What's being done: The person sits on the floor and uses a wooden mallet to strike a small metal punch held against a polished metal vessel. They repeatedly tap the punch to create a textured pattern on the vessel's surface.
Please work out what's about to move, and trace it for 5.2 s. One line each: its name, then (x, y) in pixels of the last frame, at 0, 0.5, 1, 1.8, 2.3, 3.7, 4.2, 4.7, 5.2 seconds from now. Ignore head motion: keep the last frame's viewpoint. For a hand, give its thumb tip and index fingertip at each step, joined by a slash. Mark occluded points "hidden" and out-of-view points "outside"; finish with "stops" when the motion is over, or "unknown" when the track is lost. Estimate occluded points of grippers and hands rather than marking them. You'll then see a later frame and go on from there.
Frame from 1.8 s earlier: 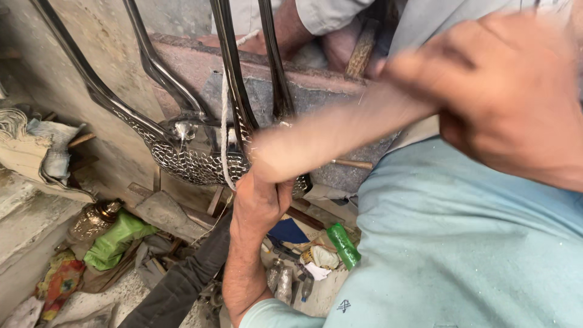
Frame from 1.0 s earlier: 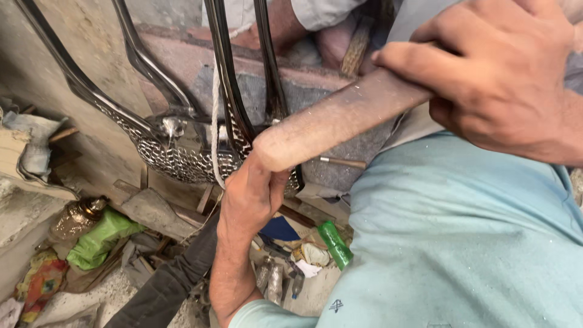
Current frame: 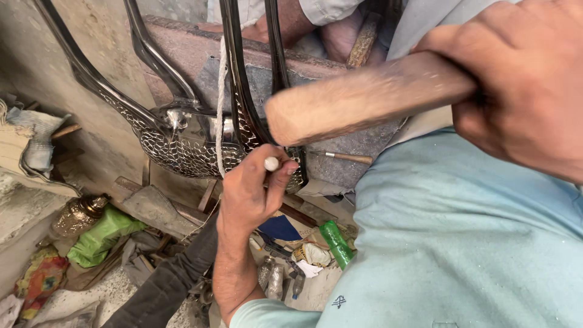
wooden mallet stick: (387, 94) outside (249, 117) (314, 85) (315, 47) (136, 185) (215, 111) (179, 186) (169, 208)
small punch with wooden handle: (272, 164) (191, 245) (240, 197) (215, 216) (242, 216) (227, 199) (232, 205) stops
patterned polished metal deer figure: (214, 146) (214, 146) (219, 166) (260, 187) (235, 208) stops
white rope: (220, 118) (220, 118) (231, 140) (220, 179) (222, 208) stops
left hand: (294, 162)/(280, 149) (210, 230)/(191, 227) (248, 193)/(232, 188) (221, 213)/(216, 210) (246, 215)/(229, 206) (227, 202)/(224, 192) (230, 205)/(227, 196) (233, 204)/(234, 195) (231, 205)/(232, 197)
right hand: (456, 95)/(428, 52) (465, 55)/(486, 15) (296, 173)/(264, 120) (345, 146)/(321, 107) (380, 106)/(324, 11) (117, 197)/(122, 184) (140, 85)/(165, 78) (145, 189)/(130, 181) (129, 212)/(124, 209)

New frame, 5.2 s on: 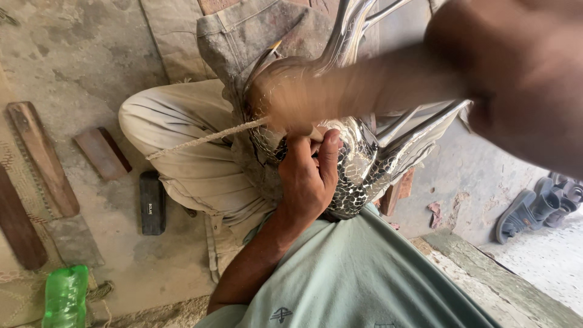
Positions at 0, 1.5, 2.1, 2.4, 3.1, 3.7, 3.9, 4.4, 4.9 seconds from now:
wooden mallet stick: (383, 84) (428, 39) (390, 101) (387, 106) (386, 109) (426, 76) (425, 38) (389, 101) (383, 105)
left hand: (336, 136)/(325, 130) (335, 143)/(322, 131) (327, 147)/(314, 142) (324, 150)/(312, 144) (323, 151)/(313, 145) (334, 144)/(322, 125) (333, 146)/(319, 123) (327, 151)/(317, 133) (322, 152)/(315, 137)
right hand: (455, 64)/(434, 48) (477, 70)/(422, 49) (451, 97)/(443, 63) (440, 99)/(441, 66) (439, 107)/(432, 67) (474, 91)/(459, 45) (457, 91)/(454, 38) (462, 87)/(440, 47) (460, 96)/(443, 63)

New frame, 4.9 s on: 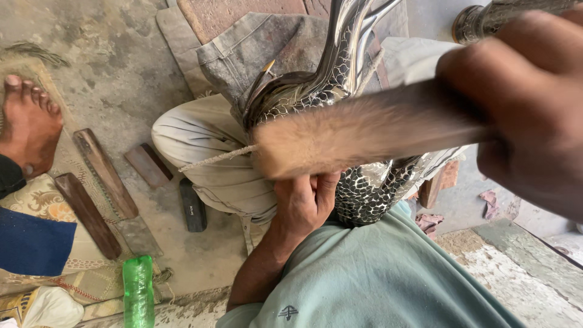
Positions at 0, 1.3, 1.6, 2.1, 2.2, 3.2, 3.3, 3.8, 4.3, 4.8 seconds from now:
wooden mallet stick: (387, 125) hidden (477, 113) (461, 100) (457, 91) (353, 108) (359, 107) (355, 61) (358, 63) (351, 94)
small punch with wooden handle: hidden hidden hidden (262, 191) (289, 181) hidden hidden (304, 157) stops
left hand: (331, 169)/(322, 156) (57, 128)/(59, 36) (35, 103)/(37, 27) (284, 191)/(270, 180) (301, 185)/(286, 167) (326, 160)/(317, 157) (326, 163)/(320, 154) (326, 159)/(314, 152) stops

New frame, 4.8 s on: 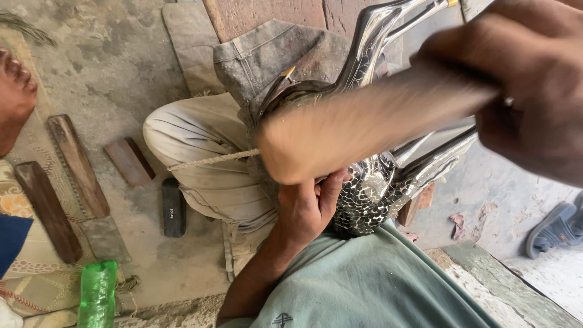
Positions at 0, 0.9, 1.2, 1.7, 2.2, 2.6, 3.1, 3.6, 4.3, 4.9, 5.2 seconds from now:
wooden mallet stick: (387, 113) (403, 97) (375, 96) (361, 134) (341, 131) (347, 125) (355, 139) (375, 138) (391, 140) (461, 76) (391, 116)
small punch with wooden handle: (321, 168) (319, 166) (323, 155) (324, 158) (323, 157) (322, 156) (323, 161) (321, 159) (306, 173) (314, 159) (316, 158)
left hand: (341, 172)/(330, 163) (346, 166)/(326, 155) (349, 159)/(334, 152) (346, 160)/(332, 154) (346, 160)/(332, 153) (347, 161)/(333, 157) (345, 161)/(333, 154) (343, 161)/(332, 155) (330, 173)/(320, 165) (341, 165)/(327, 155) (339, 162)/(328, 156)
right hand: (455, 86)/(435, 42) (489, 135)/(485, 78) (465, 144)/(464, 78) (449, 120)/(425, 91) (441, 124)/(407, 90) (443, 127)/(419, 96) (441, 120)/(424, 94) (449, 131)/(430, 99) (468, 130)/(441, 100) (473, 112)/(457, 55) (487, 110)/(439, 68)

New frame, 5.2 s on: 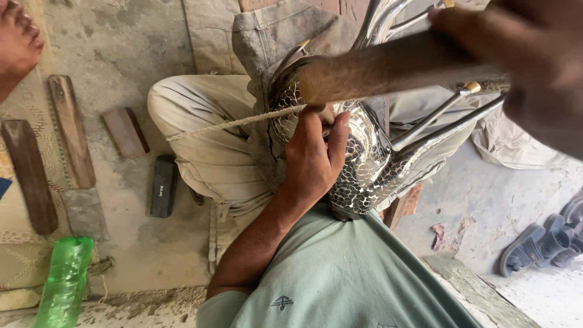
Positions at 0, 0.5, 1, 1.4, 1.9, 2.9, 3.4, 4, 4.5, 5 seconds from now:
wooden mallet stick: (401, 64) (412, 55) (415, 65) (469, 41) (403, 37) (389, 67) (390, 71) (402, 86) (399, 98) (394, 83)
small punch with wooden handle: (324, 113) (323, 113) (312, 126) (314, 127) (313, 126) (312, 129) (312, 130) (315, 134) stops
left hand: (346, 118)/(336, 113) (347, 120)/(336, 112) (331, 128)/(324, 118) (336, 132)/(323, 124) (336, 132)/(324, 124) (334, 133)/(323, 128) (333, 135)/(324, 130) (336, 137)/(327, 133) (334, 140)/(326, 128) (336, 143)/(328, 134)
right hand: (484, 60)/(448, 11) (497, 57)/(452, 30) (481, 50)/(462, 27) (464, 78)/(464, 25) (465, 73)/(447, 26) (465, 65)/(427, 35) (479, 69)/(434, 39) (493, 74)/(446, 41) (486, 85)/(444, 49) (477, 95)/(440, 61)

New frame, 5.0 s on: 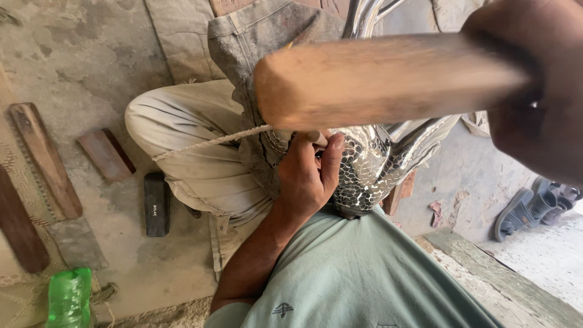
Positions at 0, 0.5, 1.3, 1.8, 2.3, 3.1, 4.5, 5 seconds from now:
wooden mallet stick: (401, 78) (396, 105) (421, 66) (487, 33) (498, 11) (415, 70) (411, 95) (420, 78)
small punch with wooden handle: (319, 138) (323, 132) (331, 120) (317, 115) (319, 112) hidden hidden hidden
left hand: (341, 144)/(331, 136) (339, 145)/(330, 136) (351, 127)/(335, 102) (344, 116)/(328, 106) (345, 116)/(328, 105) (346, 118)/(334, 111) (340, 127)/(326, 116) (344, 127)/(331, 115)
right hand: (493, 84)/(451, 51) (476, 84)/(450, 55) (487, 74)/(463, 40) (482, 54)/(459, 25) (486, 50)/(455, 35) (504, 45)/(472, 28) (500, 50)/(482, 26) (512, 61)/(487, 37)

